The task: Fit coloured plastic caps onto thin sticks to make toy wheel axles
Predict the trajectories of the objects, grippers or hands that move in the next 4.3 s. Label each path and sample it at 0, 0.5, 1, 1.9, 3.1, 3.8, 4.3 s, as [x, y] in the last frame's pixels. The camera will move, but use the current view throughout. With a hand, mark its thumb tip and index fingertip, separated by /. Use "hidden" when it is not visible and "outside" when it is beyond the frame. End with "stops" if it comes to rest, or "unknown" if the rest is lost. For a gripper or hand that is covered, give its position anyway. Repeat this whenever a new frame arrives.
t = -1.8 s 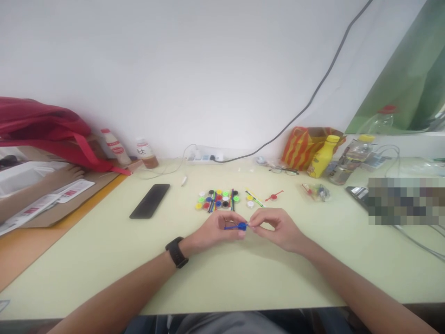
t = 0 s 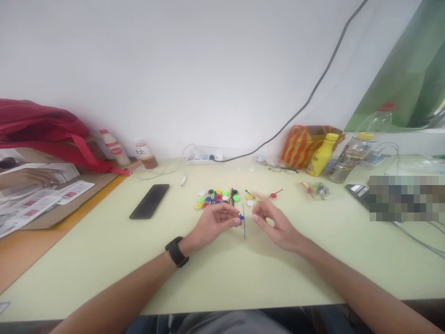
blue plastic cap: [241, 217] [242, 218] [243, 219] [238, 214] [252, 223] hidden hidden
thin blue stick: [244, 221] [244, 220] [246, 220] [245, 220] [252, 217] [283, 199] [292, 207]
left hand: [240, 223]/[238, 216] [241, 224]/[239, 216] [242, 225]/[241, 218] [236, 214]/[239, 209] [245, 230]/[241, 221] [244, 225]/[240, 225] [245, 227]/[242, 230]
right hand: [255, 216]/[249, 224] [250, 222]/[257, 221] [250, 224]/[247, 218] [256, 211]/[261, 219] [254, 225]/[250, 218] [287, 205]/[284, 202] [264, 216]/[260, 216]

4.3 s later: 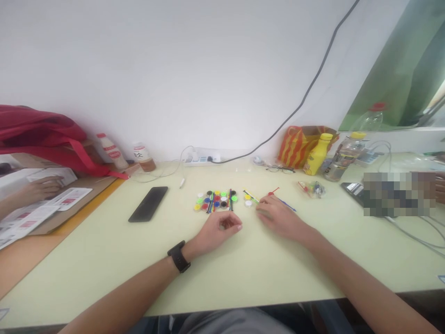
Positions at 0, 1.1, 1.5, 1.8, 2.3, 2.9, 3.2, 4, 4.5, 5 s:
white plastic cap: [248, 202] [248, 202] [247, 204] [244, 209] [241, 218] [240, 217] [241, 216] [241, 218] [240, 220] [243, 215]
thin white stick: hidden [254, 205] [256, 209] [258, 213] [252, 204] [242, 219] [244, 218] [244, 218] [244, 219] [246, 225]
left hand: [244, 227]/[241, 230] [242, 232]/[249, 224] [242, 229]/[257, 213] [242, 229]/[256, 216] [241, 226]/[247, 209] [247, 224]/[247, 218] [245, 220]/[249, 217] [242, 222]/[245, 218] [244, 223]/[242, 222] [243, 220]/[242, 213]
right hand: [262, 215]/[258, 216] [259, 211]/[253, 209] [260, 210]/[253, 211] [261, 208]/[258, 212] [263, 204]/[262, 207] [249, 216]/[243, 214] [249, 218]/[244, 216] [249, 220]/[249, 224] [249, 216]/[248, 218] [257, 205]/[255, 198]

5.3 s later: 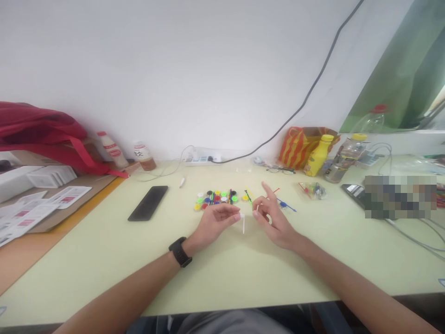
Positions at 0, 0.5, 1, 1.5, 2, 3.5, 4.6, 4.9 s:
right hand: [255, 213]/[249, 211] [250, 217]/[253, 212] [251, 214]/[249, 198] [249, 217]/[248, 206] [253, 215]/[248, 213] [255, 206]/[267, 223] [250, 220]/[251, 190] [251, 214]/[260, 231]

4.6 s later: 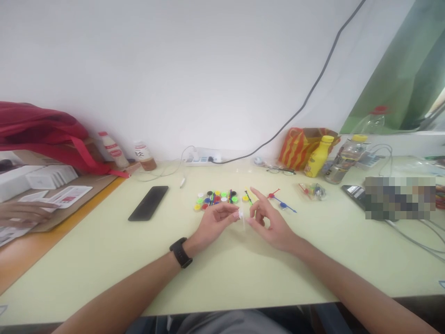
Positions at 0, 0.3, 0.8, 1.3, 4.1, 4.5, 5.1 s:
white plastic cap: [241, 213] [240, 218] [244, 215] [265, 217] hidden [276, 204] [276, 204]
thin white stick: [243, 219] [243, 220] [248, 224] [264, 213] hidden [283, 206] [283, 206]
right hand: [250, 221]/[251, 191] [251, 215]/[260, 232] [245, 221]/[245, 215] [270, 223]/[264, 214] [257, 204]/[254, 207] [254, 210]/[244, 211] [250, 212]/[243, 214]

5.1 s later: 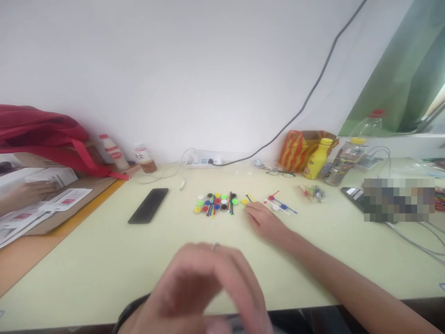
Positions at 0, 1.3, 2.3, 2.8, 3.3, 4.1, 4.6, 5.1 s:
green plastic cap: [235, 201] [242, 220] [242, 220] [241, 223] [246, 218] stops
thin green stick: hidden [238, 224] [245, 220] stops
left hand: [246, 286]/[260, 292] [248, 229]/[250, 220] [245, 225]/[246, 219] [245, 228]/[247, 223] [246, 222]/[248, 217] [242, 216]/[240, 213] stops
right hand: [250, 215]/[243, 216] [246, 226]/[247, 221] [249, 217]/[250, 216] [248, 217]/[249, 217] [251, 212]/[250, 207] [254, 215]/[250, 202] [249, 216]/[254, 217] [251, 217]/[249, 204]

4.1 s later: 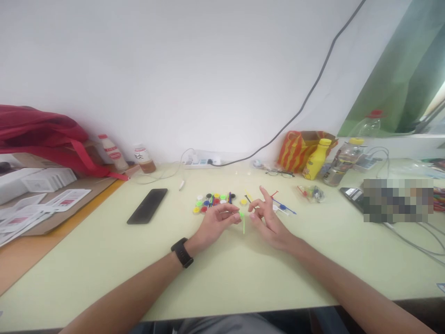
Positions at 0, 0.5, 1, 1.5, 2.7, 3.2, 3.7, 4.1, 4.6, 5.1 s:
green plastic cap: [242, 213] [243, 214] [242, 217] [242, 215] hidden hidden [276, 214] hidden hidden hidden
thin green stick: [244, 223] [245, 222] [243, 223] [244, 219] [253, 232] [253, 224] [273, 212] hidden hidden hidden
left hand: [240, 216]/[239, 213] [241, 217]/[240, 213] [241, 218]/[241, 213] [241, 216]/[240, 213] [249, 236]/[247, 233] [243, 223]/[245, 222] [242, 225]/[245, 225] [244, 226]/[246, 226] stops
right hand: [253, 215]/[249, 202] [247, 216]/[253, 217] [249, 217]/[247, 204] [248, 216]/[259, 230] [244, 227]/[244, 229] [264, 231]/[266, 232] [281, 216]/[278, 215] [260, 217]/[251, 211] [253, 220]/[247, 214] [262, 203]/[252, 202]

